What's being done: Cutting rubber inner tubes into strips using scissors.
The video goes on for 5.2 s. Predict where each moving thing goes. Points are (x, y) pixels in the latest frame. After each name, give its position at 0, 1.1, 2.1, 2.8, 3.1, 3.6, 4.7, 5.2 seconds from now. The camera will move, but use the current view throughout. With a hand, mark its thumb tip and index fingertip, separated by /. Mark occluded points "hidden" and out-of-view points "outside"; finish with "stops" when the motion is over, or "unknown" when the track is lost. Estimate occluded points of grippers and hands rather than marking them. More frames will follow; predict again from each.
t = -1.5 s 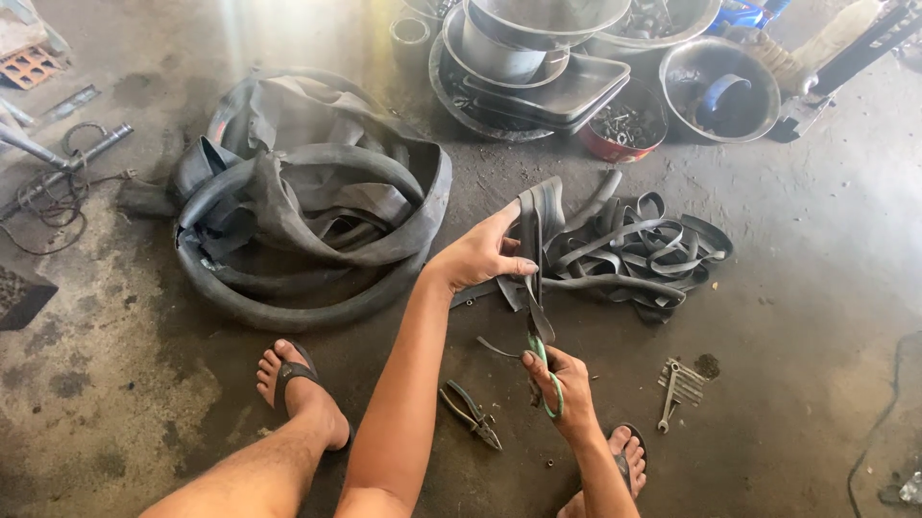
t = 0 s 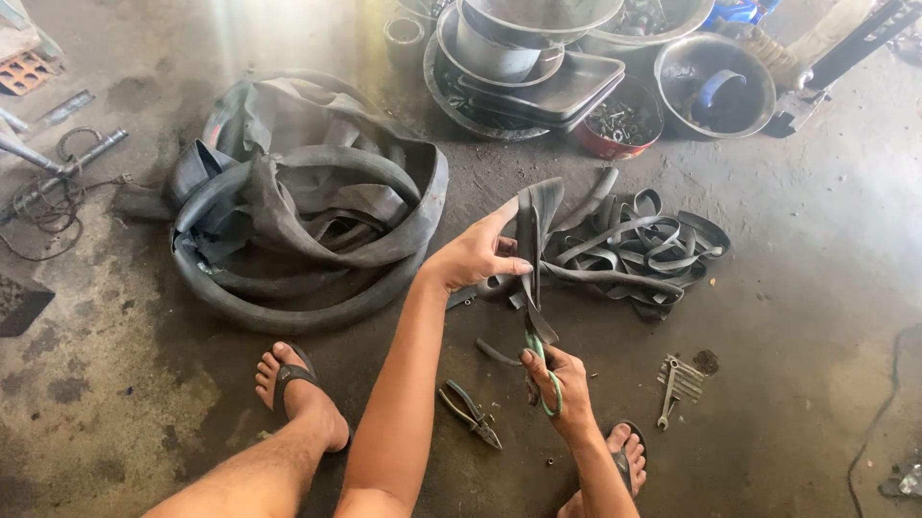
left hand: (528, 272)/(530, 198) (539, 273)/(540, 196) (533, 257)/(537, 199) (538, 268)/(539, 196) (536, 268)/(540, 198) (530, 262)/(540, 202) (526, 235)/(535, 202) (528, 275)/(536, 207)

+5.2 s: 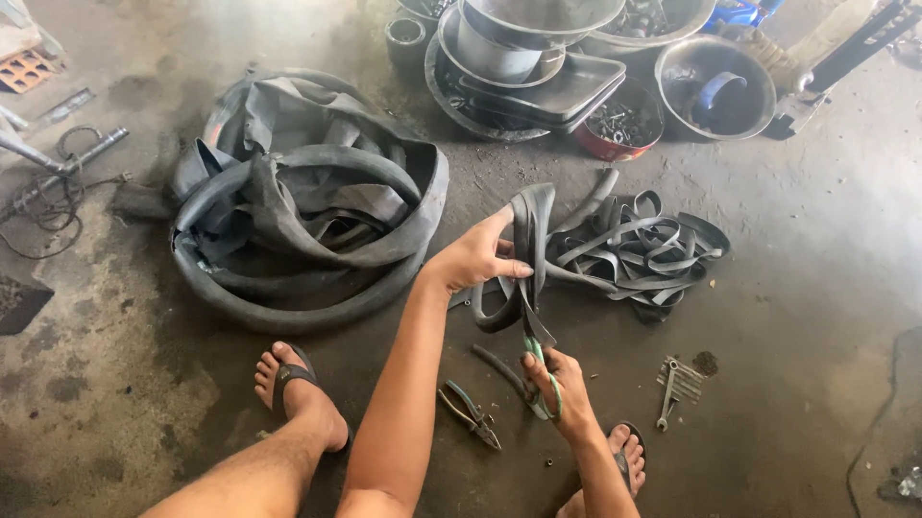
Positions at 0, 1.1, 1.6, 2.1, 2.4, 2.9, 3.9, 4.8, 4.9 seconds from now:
left hand: (528, 277)/(536, 209) (526, 261)/(540, 212) (535, 273)/(542, 211) (532, 271)/(542, 209) (536, 246)/(540, 210) (532, 271)/(533, 208) (526, 241)/(532, 209) (526, 268)/(529, 208) (526, 268)/(530, 210)

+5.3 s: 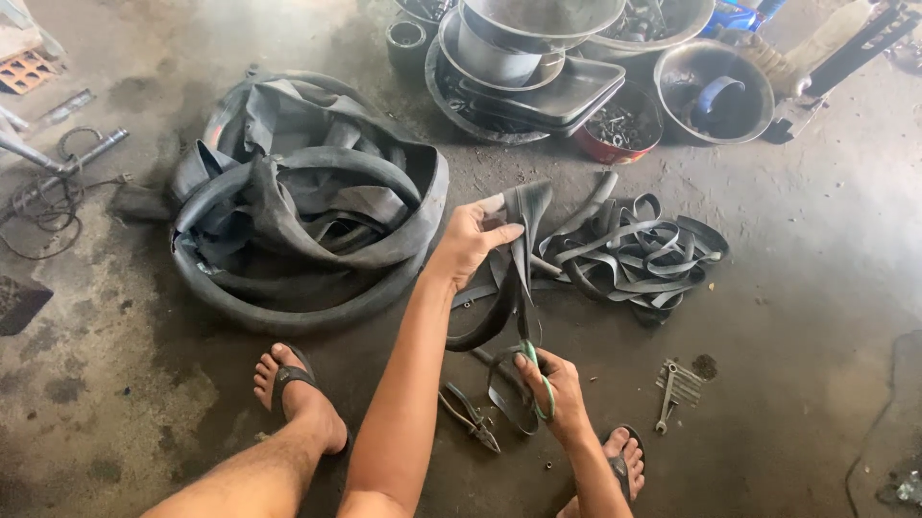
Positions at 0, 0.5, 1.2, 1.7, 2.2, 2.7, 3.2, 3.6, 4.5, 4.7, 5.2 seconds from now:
left hand: (523, 231)/(530, 206) (530, 257)/(536, 202) (525, 233)/(532, 210) (523, 265)/(536, 221) (525, 263)/(536, 218) (517, 240)/(520, 198) (522, 267)/(530, 225) (526, 265)/(531, 221) (527, 266)/(536, 224) (527, 265)/(535, 218) (527, 238)/(531, 216)

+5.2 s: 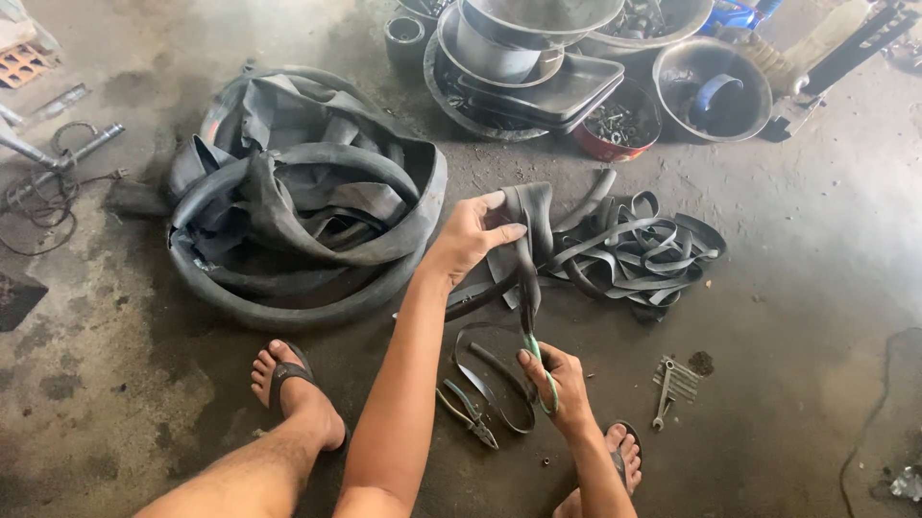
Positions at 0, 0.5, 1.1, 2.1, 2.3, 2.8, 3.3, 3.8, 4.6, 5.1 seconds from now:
left hand: (526, 236)/(530, 214) (529, 267)/(542, 217) (530, 263)/(539, 215) (529, 268)/(537, 217) (527, 268)/(536, 212) (525, 252)/(529, 213) (525, 264)/(532, 218) (526, 261)/(535, 215) (535, 267)/(540, 216) (536, 264)/(540, 211)

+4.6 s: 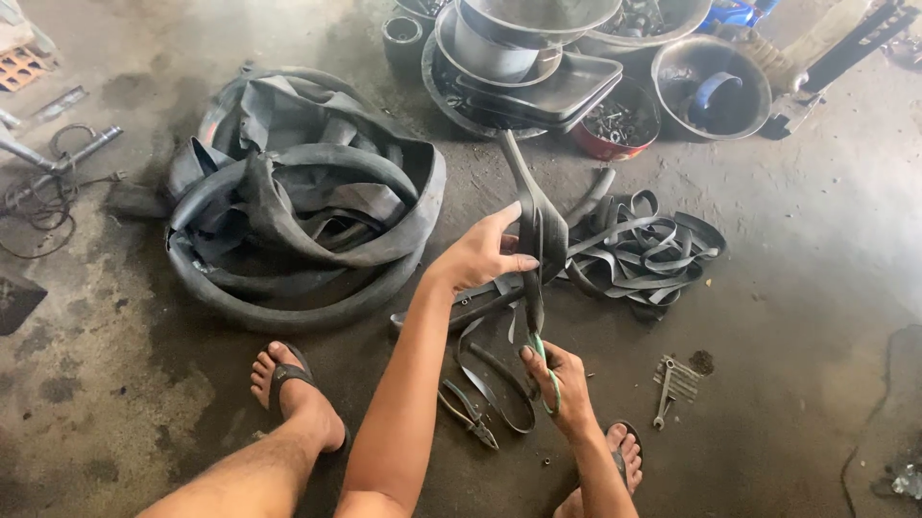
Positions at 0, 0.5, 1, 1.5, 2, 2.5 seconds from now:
left hand: (534, 266)/(539, 215) (535, 264)/(539, 210) (523, 243)/(532, 197) (535, 262)/(538, 198) (536, 260)/(537, 197) (524, 235)/(530, 195)

